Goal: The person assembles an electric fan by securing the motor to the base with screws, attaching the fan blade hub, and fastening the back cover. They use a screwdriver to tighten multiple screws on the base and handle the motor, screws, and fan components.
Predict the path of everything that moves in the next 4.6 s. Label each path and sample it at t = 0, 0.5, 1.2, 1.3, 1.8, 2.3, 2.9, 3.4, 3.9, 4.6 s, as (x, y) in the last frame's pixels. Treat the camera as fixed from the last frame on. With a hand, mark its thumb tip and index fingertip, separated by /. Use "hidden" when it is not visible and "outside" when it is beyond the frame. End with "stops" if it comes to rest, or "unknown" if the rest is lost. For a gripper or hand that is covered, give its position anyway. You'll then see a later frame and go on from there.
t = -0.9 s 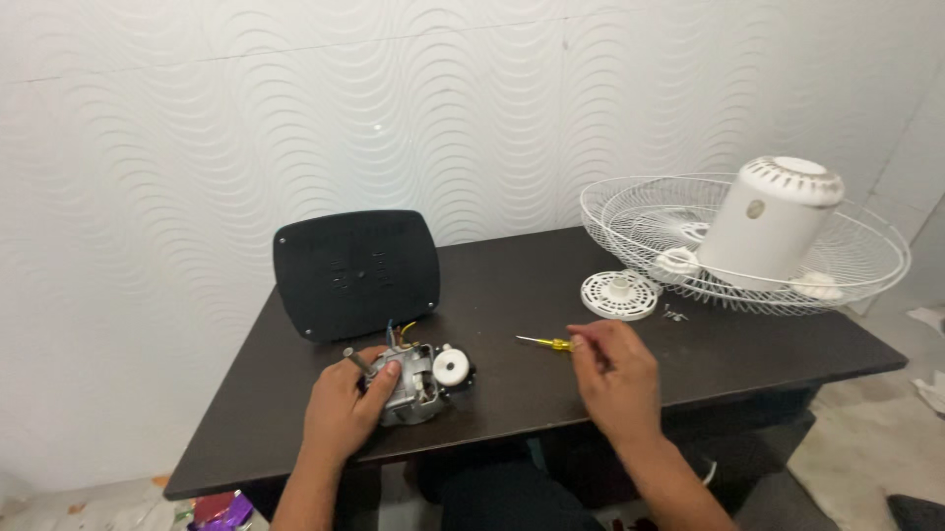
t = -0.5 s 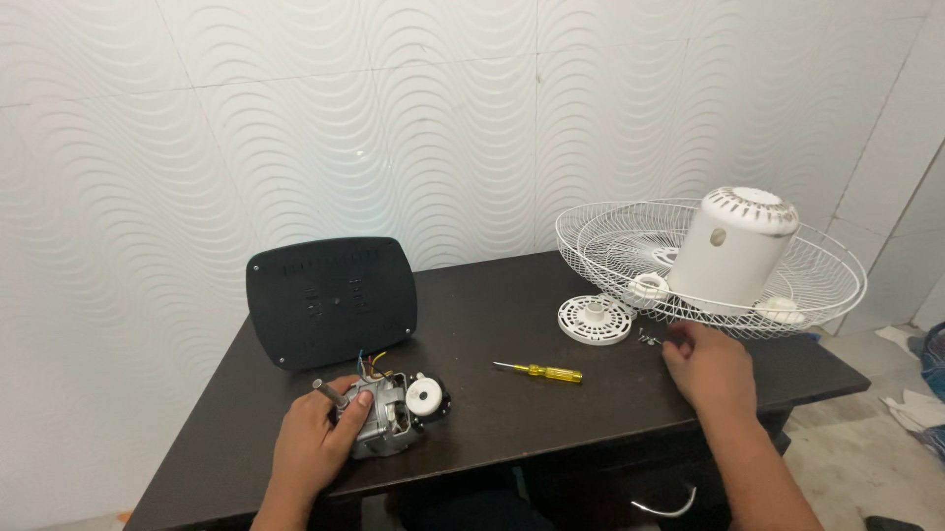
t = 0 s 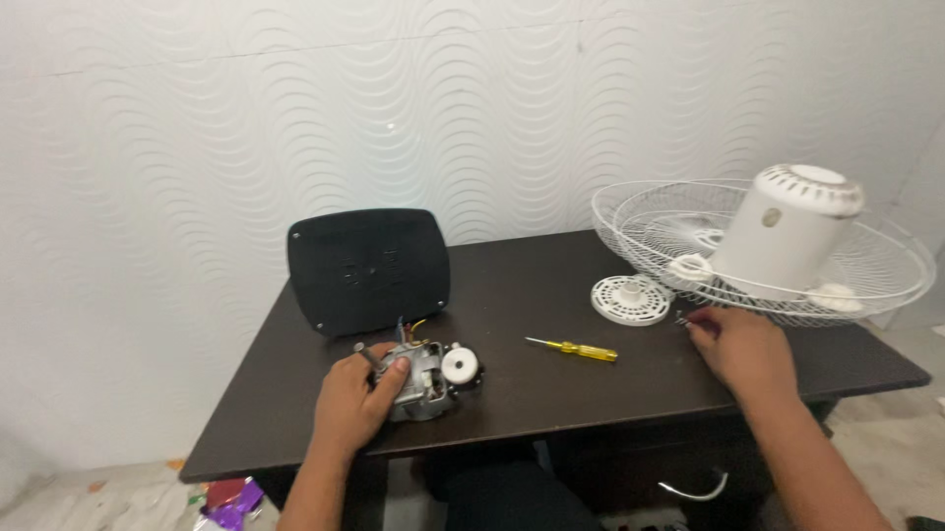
right hand: (692, 330)/(696, 318) (700, 319)/(706, 311) (595, 356)/(601, 344) (536, 361)/(535, 345) (466, 370)/(461, 353) (471, 369)/(471, 356) (463, 382)/(466, 368) (471, 367)/(471, 357) (462, 384)/(462, 368) (478, 349)/(481, 348)

